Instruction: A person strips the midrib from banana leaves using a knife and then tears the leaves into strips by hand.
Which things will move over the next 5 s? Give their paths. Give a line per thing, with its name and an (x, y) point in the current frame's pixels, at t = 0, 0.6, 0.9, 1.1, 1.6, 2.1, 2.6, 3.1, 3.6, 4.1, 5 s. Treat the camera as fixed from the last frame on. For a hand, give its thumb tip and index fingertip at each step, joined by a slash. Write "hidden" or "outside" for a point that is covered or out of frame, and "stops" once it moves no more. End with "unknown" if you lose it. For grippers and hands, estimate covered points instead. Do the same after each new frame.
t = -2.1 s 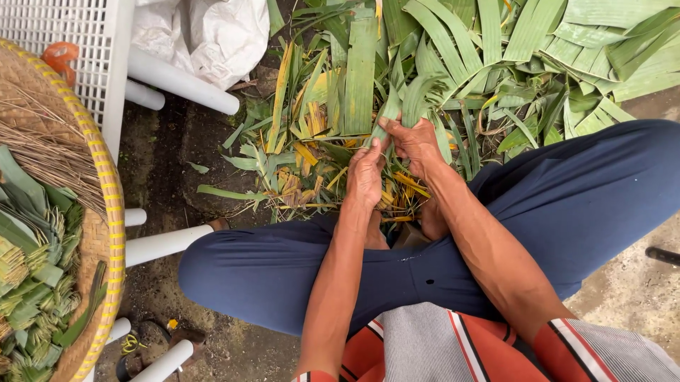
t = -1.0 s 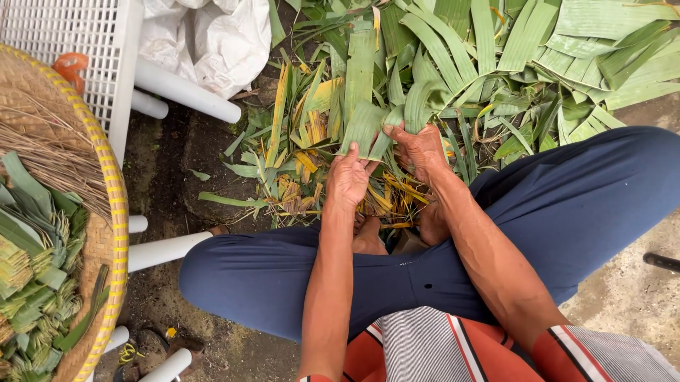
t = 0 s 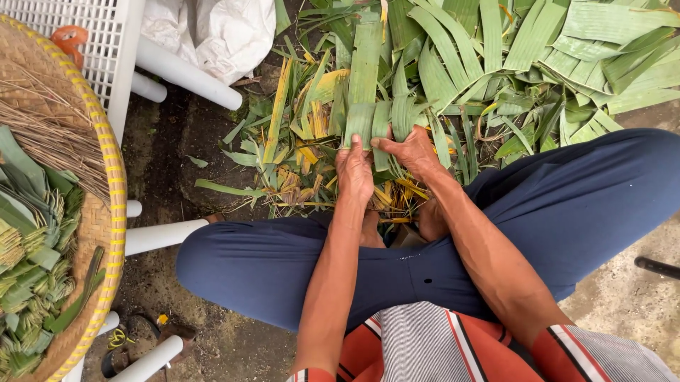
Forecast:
stack of green banana leaf strips: (359, 123) (356, 123) (359, 123) (358, 121) (357, 122) (357, 119) (358, 116) (377, 116) (382, 112) (361, 118) (394, 124)
torn green banana leaf piece: (402, 115) (416, 115) (415, 106) (404, 106) (393, 111) (418, 104) (410, 100) (417, 97) (422, 95) (447, 117) (460, 80)
left hand: (353, 141)/(355, 141) (351, 134)/(360, 130) (353, 133)/(362, 127) (351, 132)/(359, 127) (353, 134)/(358, 131) (351, 133)/(359, 130) (350, 136)/(355, 130) (362, 139)/(369, 136) (356, 131)/(360, 121) (350, 134)/(346, 123) (373, 141)/(372, 129)
right hand: (376, 142)/(388, 139) (407, 116)/(404, 114) (412, 106)/(397, 110) (396, 115)/(386, 121) (377, 132)/(378, 135) (402, 112)/(397, 111) (401, 113)/(388, 121) (388, 125)/(392, 126) (391, 122)/(396, 121) (433, 103)/(414, 113) (446, 84)/(436, 97)

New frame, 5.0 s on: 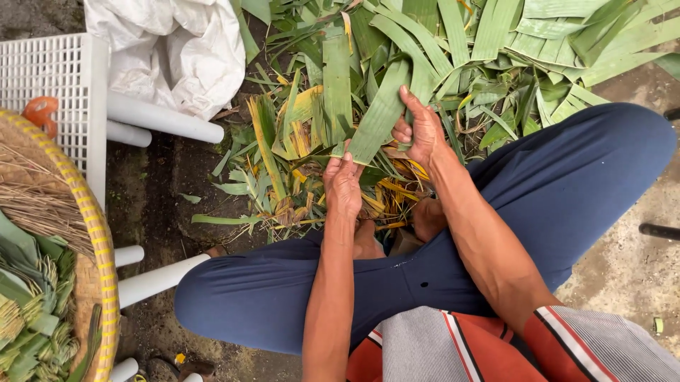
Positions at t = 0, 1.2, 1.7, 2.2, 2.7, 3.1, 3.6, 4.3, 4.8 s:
stack of green banana leaf strips: (367, 133) (356, 133) (355, 129) (358, 126) (359, 127) (361, 126) (362, 124) (353, 129) (356, 126)
torn green banana leaf piece: (419, 83) (402, 103) (389, 112) stops
left hand: (349, 153)/(346, 141) (342, 151)/(337, 139) (341, 150)/(335, 139) (344, 150)/(339, 138) (346, 149)/(340, 138) (347, 150)/(342, 138) (349, 150)/(343, 137) (336, 150)/(332, 139) (351, 150)/(335, 138)
right hand: (405, 89)/(400, 101) (382, 112)/(385, 126) (363, 142)/(370, 141) (367, 141)/(373, 140) (368, 141)/(373, 140) (367, 141)/(374, 145) (367, 142)/(370, 134) (361, 145)/(368, 143) (362, 145)/(369, 144)

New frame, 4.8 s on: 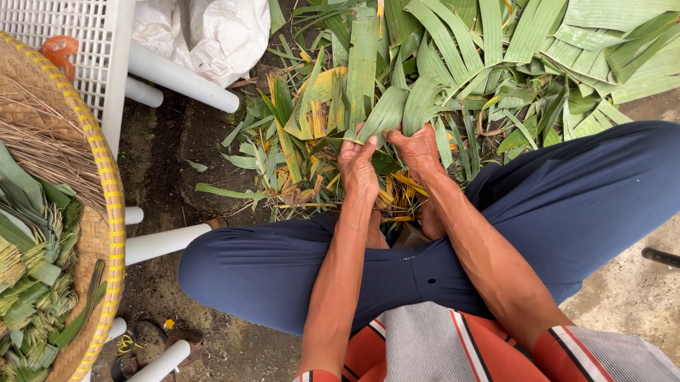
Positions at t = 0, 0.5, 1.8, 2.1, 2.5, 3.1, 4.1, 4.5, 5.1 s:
stack of green banana leaf strips: (384, 114) (380, 118) (356, 124) (349, 125) (363, 124) (376, 125) (348, 116) (355, 115) (332, 108)
torn green banana leaf piece: (422, 102) (417, 108) (432, 101) (470, 99) (420, 112) (415, 112) (439, 87) (445, 90) (454, 98)
left hand: (375, 137)/(359, 123) (379, 141)/(366, 129) (362, 141)/(352, 135) (354, 139)/(347, 133) (365, 140)/(356, 134) (378, 144)/(370, 135) (337, 132)/(345, 125) (340, 137)/(344, 139) (311, 138)/(318, 124)
right hand: (387, 134)/(395, 134) (388, 130)/(395, 127) (398, 121)/(400, 129) (471, 86)/(465, 95) (411, 116)/(408, 122) (401, 113)/(393, 129) (419, 108)/(425, 114) (427, 101)/(435, 110) (462, 92)/(466, 101)

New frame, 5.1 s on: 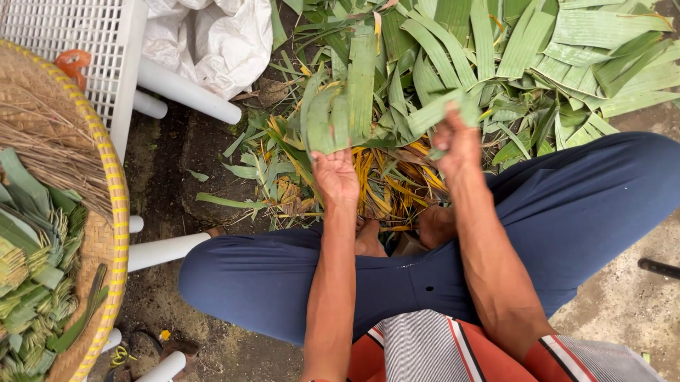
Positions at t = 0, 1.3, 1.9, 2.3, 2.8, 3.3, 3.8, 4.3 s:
stack of green banana leaf strips: (328, 121) (351, 131) (348, 134) (345, 136) (352, 135) (359, 128) (364, 133) (359, 135)
torn green banana leaf piece: (444, 110) (414, 115) (413, 107) (400, 125) (405, 144) (410, 115) (399, 122) (394, 125)
left hand: (308, 151)/(314, 137) (336, 147)/(351, 136) (333, 153)/(347, 145) (331, 151)/(347, 144) (336, 146)/(353, 143) (344, 151)/(357, 151) (355, 152)/(364, 157) (352, 153)/(358, 168)
right hand: (452, 104)/(456, 113) (385, 130)/(394, 135) (379, 134)/(387, 137) (383, 140)/(377, 136) (373, 148)/(369, 164) (380, 136)/(379, 141) (371, 154)/(375, 148) (372, 154)/(374, 153)

